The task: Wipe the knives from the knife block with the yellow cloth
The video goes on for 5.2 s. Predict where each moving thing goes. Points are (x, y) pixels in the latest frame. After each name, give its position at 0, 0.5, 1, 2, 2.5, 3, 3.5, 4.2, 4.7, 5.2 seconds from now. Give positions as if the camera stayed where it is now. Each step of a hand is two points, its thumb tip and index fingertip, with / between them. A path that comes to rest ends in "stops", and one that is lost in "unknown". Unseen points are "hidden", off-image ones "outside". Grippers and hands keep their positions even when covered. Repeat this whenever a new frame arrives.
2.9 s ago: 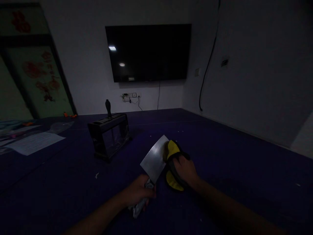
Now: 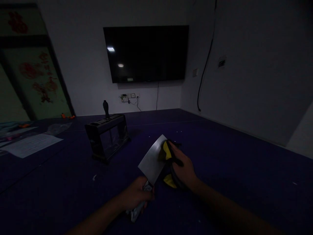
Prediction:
steel cleaver: (151, 168) (151, 167) (158, 154) (159, 149) (159, 148) (162, 151) (151, 170) (151, 171) (149, 169) (150, 172)
yellow and grey cloth: (170, 163) (164, 169) (157, 178) (160, 171) (161, 171) (156, 175) (166, 165) (168, 163) (163, 168) (166, 163)
left hand: (153, 199)/(154, 193) (155, 200)/(155, 195) (157, 197)/(159, 191) (156, 200)/(157, 196) (157, 201)/(156, 197) (158, 197)/(158, 193) (153, 203)/(153, 199) (152, 204)/(152, 197) (153, 203)/(154, 198) (150, 206)/(151, 201)
right hand: (174, 161)/(166, 145) (170, 171)/(156, 157) (162, 186)/(145, 177) (167, 175)/(150, 162) (167, 176)/(151, 160) (163, 183)/(145, 170) (173, 169)/(159, 150) (175, 165)/(164, 147) (167, 170)/(153, 158) (172, 164)/(160, 148)

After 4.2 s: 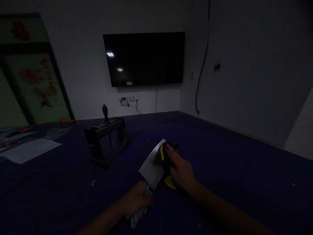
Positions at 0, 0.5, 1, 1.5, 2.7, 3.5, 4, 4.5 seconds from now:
steel cleaver: (151, 172) (149, 170) (150, 173) (148, 170) (150, 159) stops
yellow and grey cloth: (168, 164) (163, 169) (166, 164) (165, 165) (154, 180) stops
left hand: (153, 205)/(153, 199) (154, 205)/(155, 200) (151, 208)/(152, 203) (153, 202)/(152, 197) (156, 191)/(156, 192) (155, 186)/(154, 189) (156, 188)/(155, 192) (157, 187)/(156, 190)
right hand: (175, 166)/(163, 149) (167, 171)/(153, 159) (172, 165)/(160, 149) (171, 167)/(159, 153) (161, 185)/(147, 178) stops

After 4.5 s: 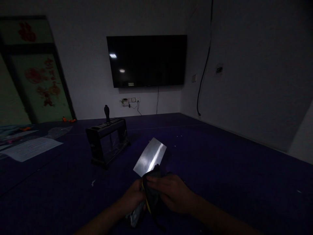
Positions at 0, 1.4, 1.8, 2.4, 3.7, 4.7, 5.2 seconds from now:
steel cleaver: (147, 164) (152, 159) (156, 156) (148, 159) (147, 158) (156, 153) (145, 161)
yellow and grey cloth: (152, 188) (152, 181) (150, 179) (153, 178) (153, 173) (155, 172) (156, 172)
left hand: (154, 196)/(153, 198) (158, 190)/(159, 184) (159, 184)/(161, 179) (152, 188)/(152, 189) (151, 184)/(150, 188) (156, 200)/(155, 198) (150, 186)/(149, 186)
right hand: (161, 194)/(145, 185) (157, 184)/(145, 175) (156, 182)/(142, 171) (160, 182)/(150, 172) (161, 179)/(152, 166) (162, 177)/(150, 164) (163, 175)/(155, 162)

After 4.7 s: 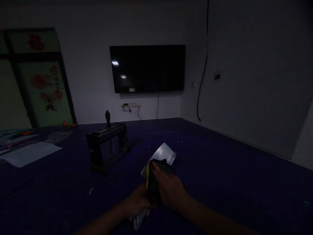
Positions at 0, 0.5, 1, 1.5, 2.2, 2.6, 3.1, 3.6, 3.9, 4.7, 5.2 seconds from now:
steel cleaver: (156, 159) (145, 167) (149, 168) (150, 172) (147, 168) (146, 169) (149, 169) (152, 175) (152, 176) (148, 171) (153, 175)
yellow and grey cloth: (155, 179) (156, 179) (159, 177) (161, 175) (159, 175) (159, 176) (161, 175) (164, 173) (165, 171) (163, 172) (166, 170)
left hand: (156, 209)/(155, 206) (150, 194)/(149, 194) (154, 208)/(152, 206) (155, 208)/(152, 207) (152, 198)/(150, 197) (151, 198)/(150, 195) (152, 203)/(151, 197) (153, 211)/(154, 208) (153, 210)/(154, 204) (151, 200)/(150, 195) (154, 210)/(154, 203)
right hand: (162, 185)/(150, 170) (163, 182)/(155, 168) (165, 181)/(154, 164) (167, 179)/(156, 162) (166, 179)/(157, 163) (166, 178)/(158, 163) (168, 176)/(160, 159) (169, 182)/(159, 159) (171, 178)/(162, 156) (170, 175)/(162, 156) (172, 172)/(165, 152)

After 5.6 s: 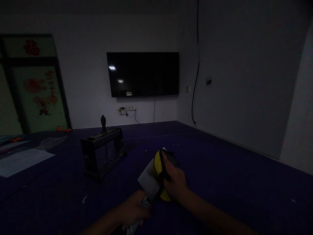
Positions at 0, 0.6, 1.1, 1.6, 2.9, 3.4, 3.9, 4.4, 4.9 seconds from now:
steel cleaver: (149, 181) (145, 177) (148, 180) (150, 182) (145, 177) (143, 176) (144, 169) (145, 167) (139, 170)
yellow and grey cloth: (163, 172) (164, 173) (166, 172) (167, 170) (166, 173) (162, 175) (152, 191) (149, 194) (150, 190)
left hand: (148, 218)/(149, 212) (146, 208)/(146, 205) (147, 216)/(147, 209) (146, 220)/(148, 214) (147, 208)/(146, 202) (146, 206)/(145, 202) (147, 209)/(148, 205) (150, 203)/(149, 197) (144, 198)/(146, 197)
right hand: (167, 177)/(161, 153) (168, 172)/(162, 156) (170, 168)/(166, 155) (171, 168)/(167, 151) (169, 172)/(164, 155) (166, 176)/(160, 158) (155, 191)/(145, 188) (159, 220)/(137, 191) (159, 212)/(141, 183)

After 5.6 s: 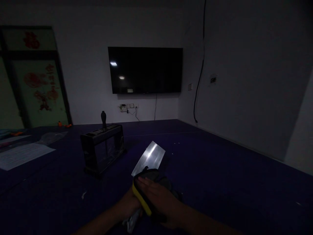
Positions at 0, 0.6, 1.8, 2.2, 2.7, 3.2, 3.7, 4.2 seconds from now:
steel cleaver: (146, 164) (143, 166) (149, 159) (140, 169) (148, 161) (154, 158) (143, 171) (145, 172)
yellow and grey cloth: (148, 192) (149, 184) (146, 186) (149, 179) (151, 183) (147, 185) (152, 176) (154, 176)
left hand: (151, 201)/(150, 201) (149, 204)/(150, 202) (152, 204)/(153, 188) (147, 202)/(147, 200) (148, 210)/(152, 202) (152, 208)/(155, 202) (148, 208)/(148, 208) (148, 211)/(148, 209)
right hand: (156, 221)/(135, 187) (153, 202)/(142, 174) (149, 211)/(135, 180) (154, 192)/(148, 168) (150, 194)/(143, 170) (150, 209)/(135, 180) (156, 184)/(153, 164) (155, 182)/(154, 163)

